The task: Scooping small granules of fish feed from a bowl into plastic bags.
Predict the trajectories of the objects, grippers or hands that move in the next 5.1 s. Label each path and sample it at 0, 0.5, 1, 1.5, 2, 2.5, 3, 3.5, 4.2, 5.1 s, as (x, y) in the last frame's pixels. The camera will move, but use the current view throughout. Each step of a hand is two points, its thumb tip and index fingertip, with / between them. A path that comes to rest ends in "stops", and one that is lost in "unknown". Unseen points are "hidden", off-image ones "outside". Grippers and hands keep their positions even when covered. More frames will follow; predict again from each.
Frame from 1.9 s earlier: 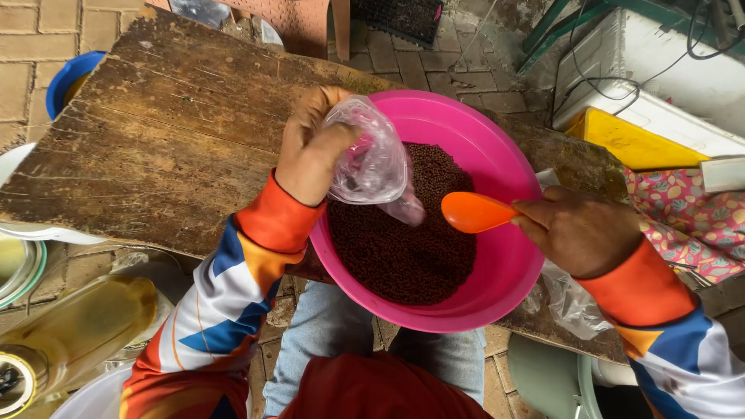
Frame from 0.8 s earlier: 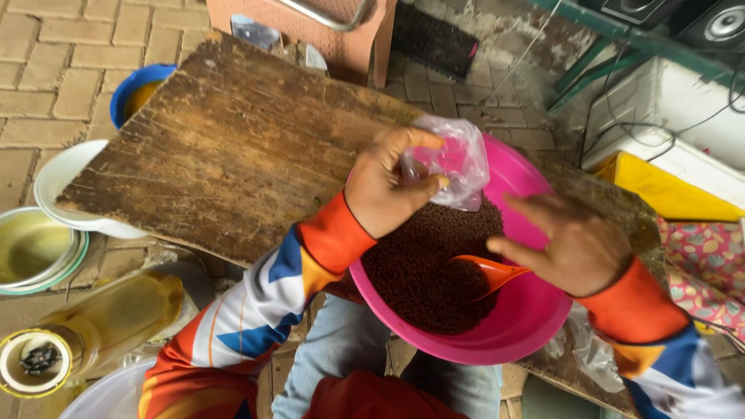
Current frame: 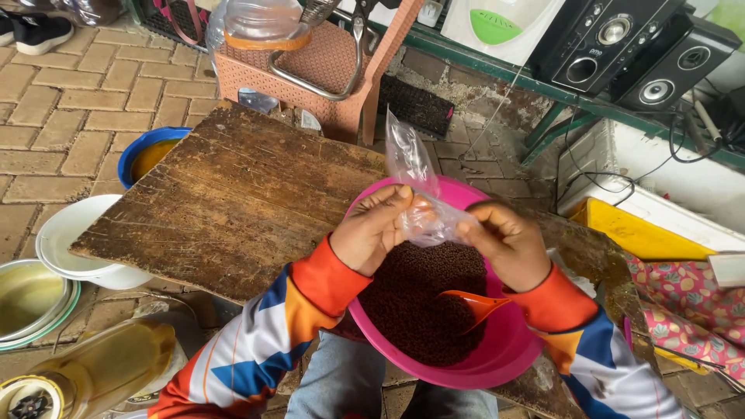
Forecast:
small clear plastic bag: (421, 200) (472, 219) (455, 218) (451, 214) (439, 209) (435, 203) (436, 208) (443, 226) (428, 249) (426, 211)
orange plastic scoop: (480, 304) (480, 304) (480, 304) (480, 304) (480, 304) (470, 309) (465, 307) (505, 248) (431, 225) (516, 235)
left hand: (408, 196)/(429, 209) (438, 228)/(439, 211) (442, 228)/(450, 218) (411, 235)/(430, 237) (422, 228)/(413, 191) (414, 226)/(409, 186) (409, 215)/(409, 190) (422, 244)/(426, 199) (433, 256)/(433, 201) (424, 233)/(411, 180)
right hand: (467, 227)/(463, 221) (541, 212)/(523, 204) (511, 203)/(486, 204) (499, 219)/(492, 222) (509, 310)/(500, 277) (501, 328)/(496, 311) (516, 319)/(505, 304) (581, 262)/(566, 249) (506, 232)/(516, 227) (594, 257)/(580, 245)

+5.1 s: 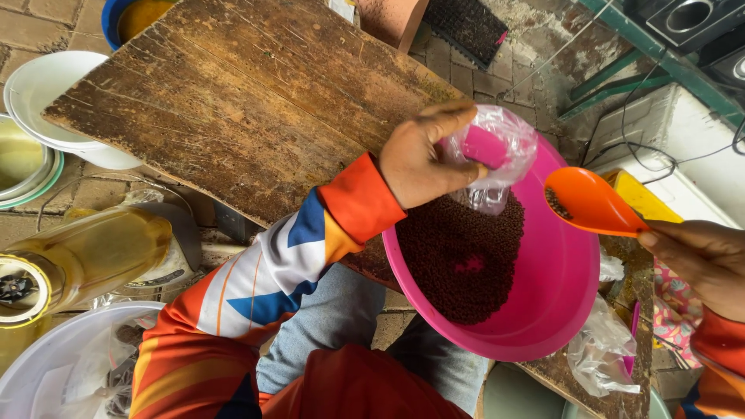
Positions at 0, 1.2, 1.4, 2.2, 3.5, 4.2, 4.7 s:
small clear plastic bag: (489, 155) (487, 140) (489, 151) (473, 200) (485, 143) (490, 166) (482, 182)
orange plastic scoop: (591, 203) (481, 237) (518, 243) (529, 173) (487, 215) (514, 252) (551, 200)
left hand: (480, 180)/(479, 112) (474, 156)/(462, 95) (475, 170)/(468, 102) (477, 202)/(487, 137) (474, 160)/(465, 97) (478, 178)/(483, 113) (479, 194)/(490, 133)
right hand: (649, 239)/(635, 223) (527, 253)/(519, 243) (571, 266)/(562, 253) (577, 207)/(575, 182) (518, 222)/(520, 209) (567, 274)/(561, 263) (613, 225)/(601, 216)

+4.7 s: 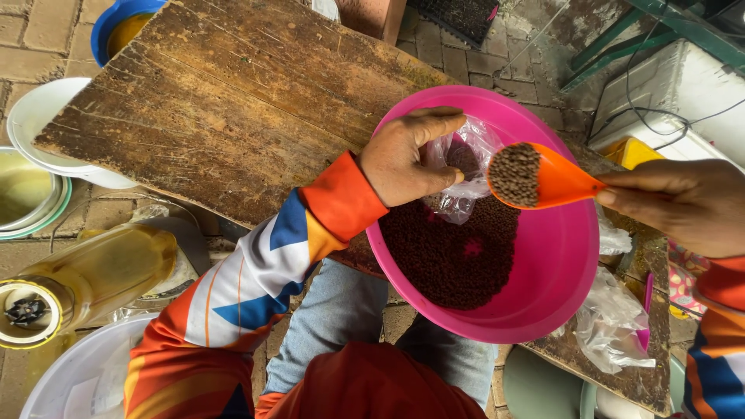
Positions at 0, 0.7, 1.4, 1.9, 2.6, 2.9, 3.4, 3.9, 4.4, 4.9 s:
small clear plastic bag: (461, 166) (452, 180) (458, 170) (462, 175) (506, 188) (518, 188) (483, 182) (478, 180) (465, 158) (462, 140)
orange plastic scoop: (538, 178) (488, 148) (498, 215) (564, 238) (564, 238) (564, 238) (564, 238) (564, 238) (504, 212) (464, 241)
left hand: (458, 178)/(465, 116) (459, 174)/(461, 111) (440, 171)/(467, 119) (433, 179)/(468, 129) (476, 172)/(459, 118) (496, 211)/(505, 172) (460, 155)/(465, 153) (458, 144)/(461, 149) (417, 144)/(438, 146) (435, 149)/(451, 102)
right hand: (604, 199)/(593, 190) (546, 184)/(555, 162) (537, 234)/(543, 198) (475, 333)/(470, 316) (563, 169)/(564, 171) (593, 172)/(586, 164) (542, 208)/(536, 204) (546, 216)/(562, 171) (530, 230)/(530, 207) (474, 260)/(461, 243)

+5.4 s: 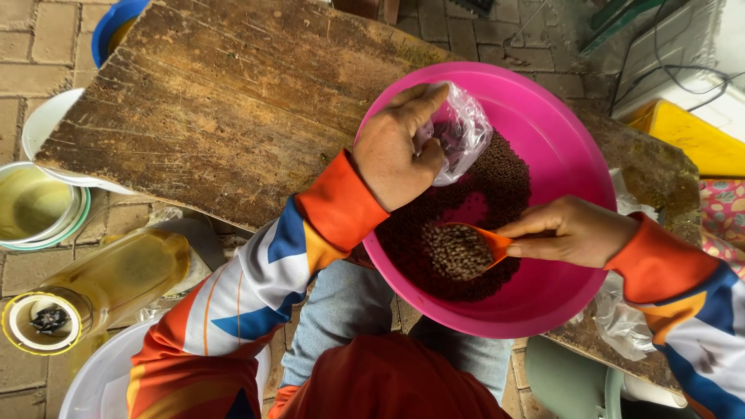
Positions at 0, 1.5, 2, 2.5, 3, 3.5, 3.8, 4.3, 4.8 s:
small clear plastic bag: (456, 134) (458, 133) (453, 138) (454, 140) (457, 159) (449, 165) (461, 154) (459, 166) (492, 161)
orange plastic scoop: (471, 248) (550, 149) (528, 213) (486, 248) (541, 183) (490, 150) (494, 137) (500, 219) (496, 211)
left hand: (427, 147)/(443, 85) (443, 146)/(447, 83) (447, 131)/(445, 85) (448, 121)/(446, 87) (459, 123)/(465, 106) (464, 127)/(467, 103) (452, 113)/(462, 93) (458, 150)/(473, 113) (440, 123)/(472, 75)
right hand: (515, 255)/(496, 241) (600, 155)/(591, 154) (570, 213)/(561, 210) (519, 256)/(501, 237) (607, 194)/(588, 181) (543, 164)/(532, 145) (557, 182)/(545, 139) (536, 237)/(531, 214) (551, 160)/(537, 150)

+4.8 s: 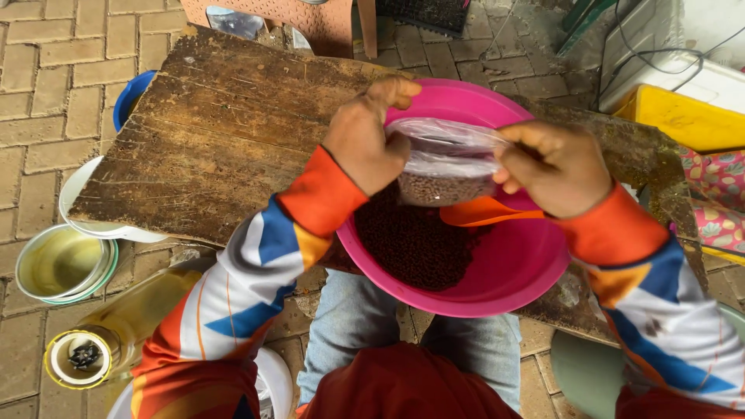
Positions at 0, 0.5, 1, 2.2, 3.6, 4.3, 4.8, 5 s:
small clear plastic bag: (448, 161) (469, 138) (456, 146) (643, 117) (560, 119) stops
orange plastic scoop: (477, 212) (477, 212) (477, 212) (477, 212) (510, 157) (387, 174) (456, 143) (417, 202)
pink plastic bowl of fish feed: (455, 198) (455, 198) (455, 198) (426, 200) (436, 190) (441, 192) (437, 184) (438, 184)
left hand: (395, 134)/(412, 90) (427, 87)/(436, 61) (446, 78)/(453, 60) (343, 176)/(336, 142) (346, 240)/(345, 163) (337, 231)/(332, 152) stops
right hand: (505, 152)/(492, 146) (529, 133)/(517, 126) (506, 149)/(509, 142) (692, 105)/(713, 72) (539, 190)/(550, 159) (414, 189)/(398, 166) (490, 166)/(488, 138) (457, 218)/(441, 191)

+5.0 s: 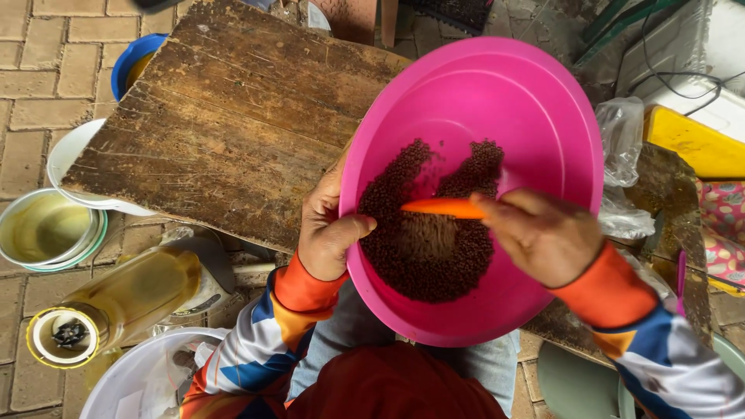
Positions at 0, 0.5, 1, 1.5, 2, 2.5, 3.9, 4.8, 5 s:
orange plastic scoop: (445, 207) (464, 169) (493, 171) (522, 179) (454, 240) (447, 233) (468, 234) (450, 191) (446, 216)
pink plastic bowl of fish feed: (471, 192) (471, 190) (469, 188) (474, 190) (480, 191) (466, 183) (466, 179) (451, 182) (456, 181)
left hand: (366, 228)/(371, 148) (364, 228)/(365, 143) (363, 228)/(363, 143) (369, 236)/(372, 148) (380, 238)/(385, 162) (359, 225)/(357, 145) (353, 188)/(360, 124) (354, 175)/(358, 124) (353, 176)/(359, 125)
right hand: (490, 229)/(477, 200) (510, 183)/(501, 165) (548, 193)/(538, 174) (565, 189)/(561, 172) (470, 257)/(461, 241) (506, 244)/(497, 226) (523, 232)/(500, 220) (493, 189)/(474, 180) (479, 200)/(460, 191)

